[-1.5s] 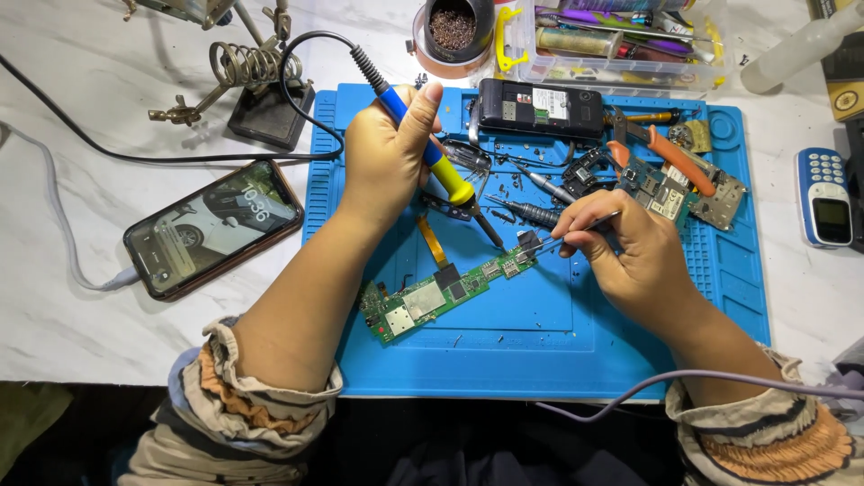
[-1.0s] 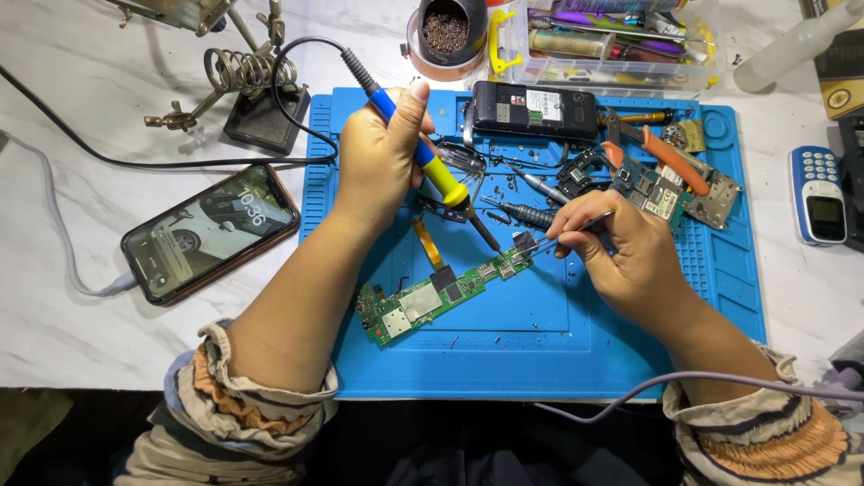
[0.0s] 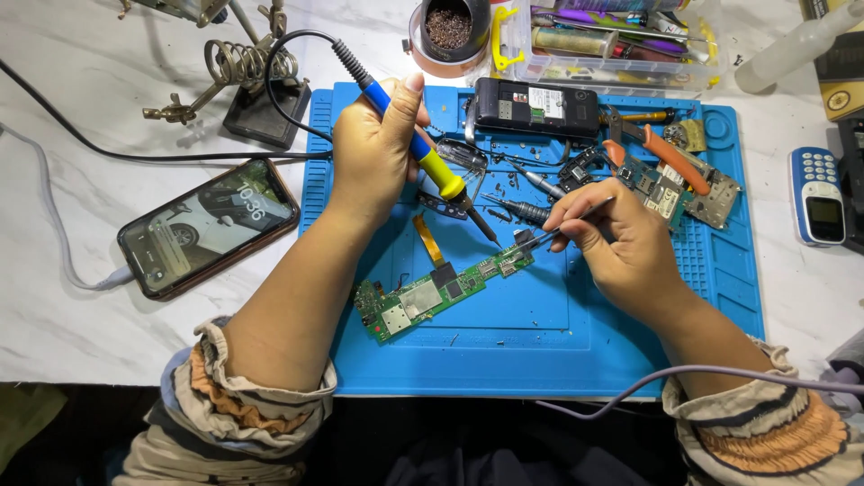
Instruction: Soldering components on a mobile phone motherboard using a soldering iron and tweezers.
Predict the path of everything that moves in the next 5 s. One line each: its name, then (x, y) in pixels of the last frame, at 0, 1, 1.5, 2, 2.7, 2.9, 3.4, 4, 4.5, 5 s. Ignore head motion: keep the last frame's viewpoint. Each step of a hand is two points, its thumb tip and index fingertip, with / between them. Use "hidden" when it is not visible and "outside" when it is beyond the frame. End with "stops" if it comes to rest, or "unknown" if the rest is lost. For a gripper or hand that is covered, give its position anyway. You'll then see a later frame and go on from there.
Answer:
metal tweezers: (567, 225) (567, 217) (573, 228) (568, 217) (581, 236) (614, 213) (576, 216) stops
left hand: (413, 78)/(424, 123) (421, 83)/(424, 127) (414, 77)/(425, 123) (413, 75)/(427, 123) (418, 78)/(431, 130) (418, 79)/(435, 128) (429, 85)/(437, 133) (417, 77)/(425, 128) (430, 85)/(428, 135) (423, 81)/(423, 130)
right hand: (564, 221)/(570, 221) (565, 207)/(572, 211) (582, 225)/(582, 220) (577, 213)/(588, 200) (574, 246)/(588, 238) (612, 215)/(636, 202) (589, 197)/(580, 203) stops

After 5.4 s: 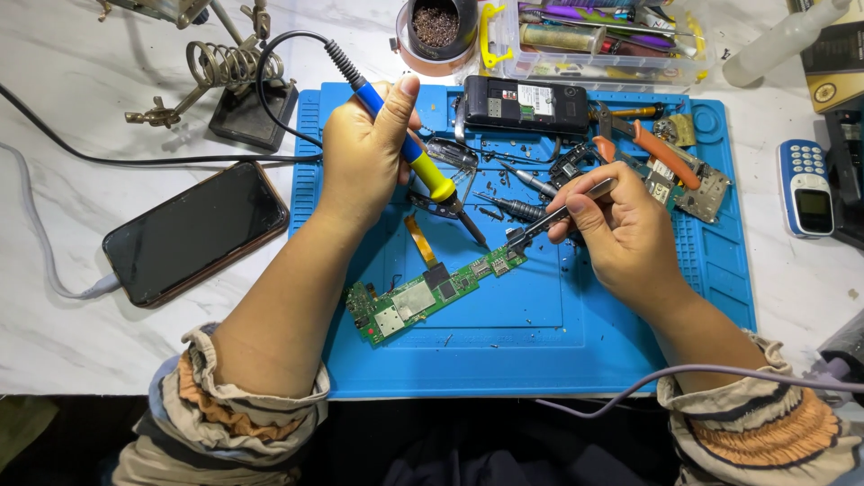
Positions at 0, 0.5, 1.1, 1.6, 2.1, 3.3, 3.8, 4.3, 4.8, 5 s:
blue and yellow soldering iron: (416, 155) (419, 157) (417, 157) (416, 155) (417, 155) (416, 154) (423, 160) (419, 157) (401, 149) (399, 147)
left hand: (408, 79)/(416, 130) (418, 84)/(418, 134) (414, 84)/(418, 135) (411, 81)/(415, 132) (407, 79)/(419, 129) (407, 81)/(412, 131) (419, 87)/(421, 140) (419, 87)/(411, 144) (403, 80)/(397, 132) (396, 74)/(398, 125)
right hand: (571, 195)/(567, 198) (571, 195)/(566, 199) (571, 195)/(566, 199) (571, 194)/(566, 197) (570, 193)/(567, 200) (574, 199)/(578, 206) (586, 191)/(593, 201) (577, 199)/(581, 206) stops

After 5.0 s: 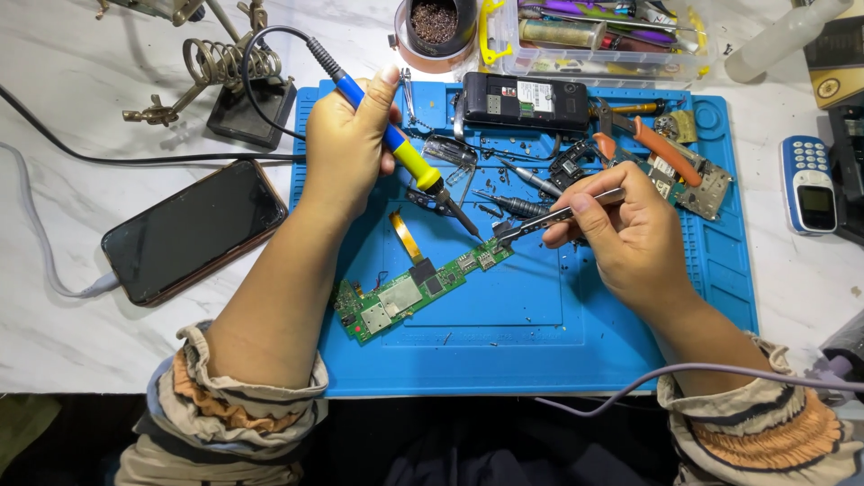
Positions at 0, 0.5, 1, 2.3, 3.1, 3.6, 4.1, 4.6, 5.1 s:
blue and yellow soldering iron: (397, 143) (402, 147) (416, 149) (432, 155) (430, 152) (432, 152) (434, 157) (436, 157) (426, 147)
metal tweezers: (560, 216) (547, 233) (549, 233) (557, 225) stops
left hand: (394, 69)/(396, 121) (401, 76)/(395, 125) (437, 104)/(414, 114) (450, 115)/(431, 125) (442, 105)/(425, 118) (446, 108)/(427, 121) (450, 111)/(432, 125) (454, 113)/(435, 129) (445, 109)/(428, 122)
right hand: (577, 197)/(580, 204) (557, 234)/(563, 228) (527, 241)/(529, 236) (544, 233)/(543, 228) stops

